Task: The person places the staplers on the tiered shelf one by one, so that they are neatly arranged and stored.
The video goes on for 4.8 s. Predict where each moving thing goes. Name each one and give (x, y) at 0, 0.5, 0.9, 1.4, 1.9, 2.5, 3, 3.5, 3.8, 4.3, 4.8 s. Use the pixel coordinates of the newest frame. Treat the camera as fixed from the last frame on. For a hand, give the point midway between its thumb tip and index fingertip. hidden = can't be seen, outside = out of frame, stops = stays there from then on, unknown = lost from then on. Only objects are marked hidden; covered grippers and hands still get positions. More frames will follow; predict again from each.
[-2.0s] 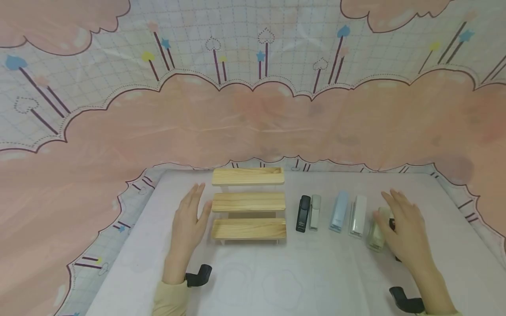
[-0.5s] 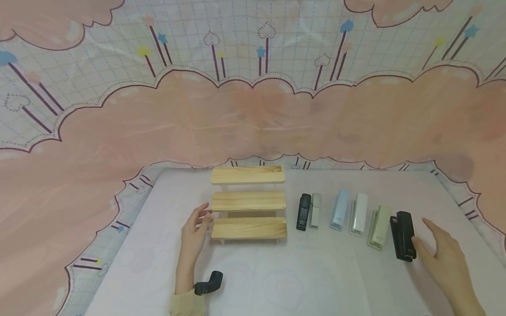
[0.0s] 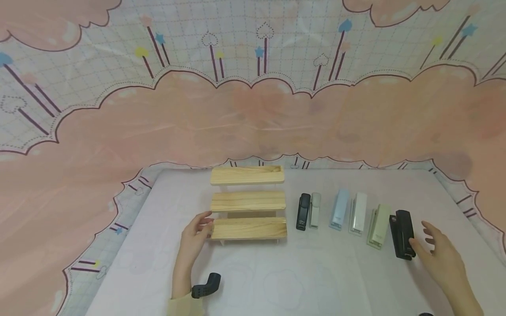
large black stapler: (402, 234) (402, 234) (401, 235) (401, 236) (402, 231) (401, 219) (388, 205) (369, 193) (357, 188) (340, 180) (322, 174)
right hand: (411, 228) (404, 225) (401, 222) (402, 221) (403, 218) (401, 207) (389, 193) (370, 182) (358, 176) (341, 170) (322, 164)

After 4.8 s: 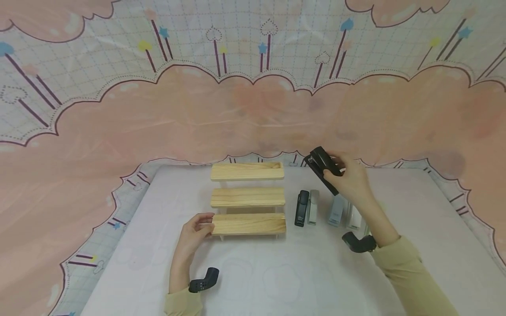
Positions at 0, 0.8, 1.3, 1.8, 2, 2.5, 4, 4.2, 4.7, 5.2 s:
large black stapler: (323, 169) (294, 158) (274, 153) (252, 149) (244, 148) (228, 153) (222, 168) stops
right hand: (321, 161) (291, 151) (270, 147) (247, 142) (240, 142) (224, 147) (212, 160) (213, 161) (226, 153) (252, 150)

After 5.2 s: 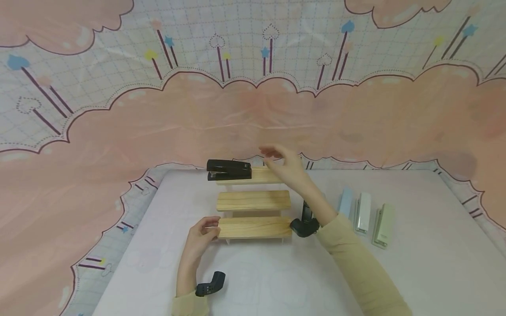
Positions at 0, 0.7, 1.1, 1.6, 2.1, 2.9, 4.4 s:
right hand: (257, 153) (297, 164) (320, 174) (351, 190) (377, 207) (388, 216) (383, 219)

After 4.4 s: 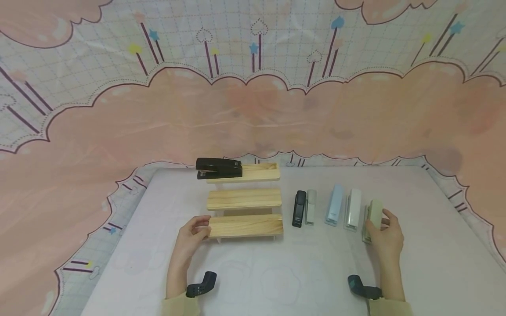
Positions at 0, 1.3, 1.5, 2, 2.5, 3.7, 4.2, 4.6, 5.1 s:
pale green stapler: (372, 221) (376, 205) (370, 199) (350, 188) (325, 176) (281, 160) (270, 160) (268, 163) (264, 164)
right hand: (373, 215) (374, 199) (369, 194) (348, 183) (323, 173) (280, 157) (268, 155) (263, 158) (258, 160)

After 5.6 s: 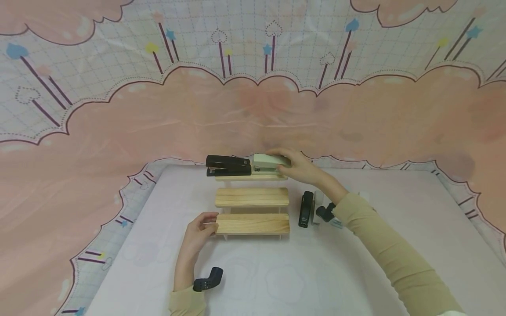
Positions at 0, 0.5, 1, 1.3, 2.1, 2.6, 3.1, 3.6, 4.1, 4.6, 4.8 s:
right hand: (265, 160) (267, 160) (276, 153) (291, 149) (331, 159) (354, 172) (369, 190) (369, 204) (363, 206) (360, 208) (358, 208)

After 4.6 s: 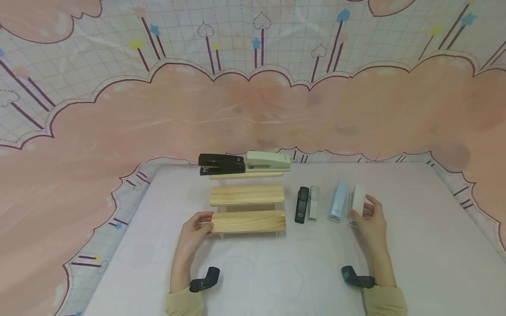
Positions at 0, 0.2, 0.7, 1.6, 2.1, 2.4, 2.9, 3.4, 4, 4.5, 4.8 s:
white stapler: (357, 205) (356, 204) (356, 205) (360, 204) (359, 201) (357, 196) (343, 188) (327, 187) (312, 188) (300, 189) (287, 188)
right hand: (356, 202) (354, 203) (355, 203) (359, 201) (360, 198) (356, 193) (342, 186) (324, 186) (312, 185) (298, 184) (286, 183)

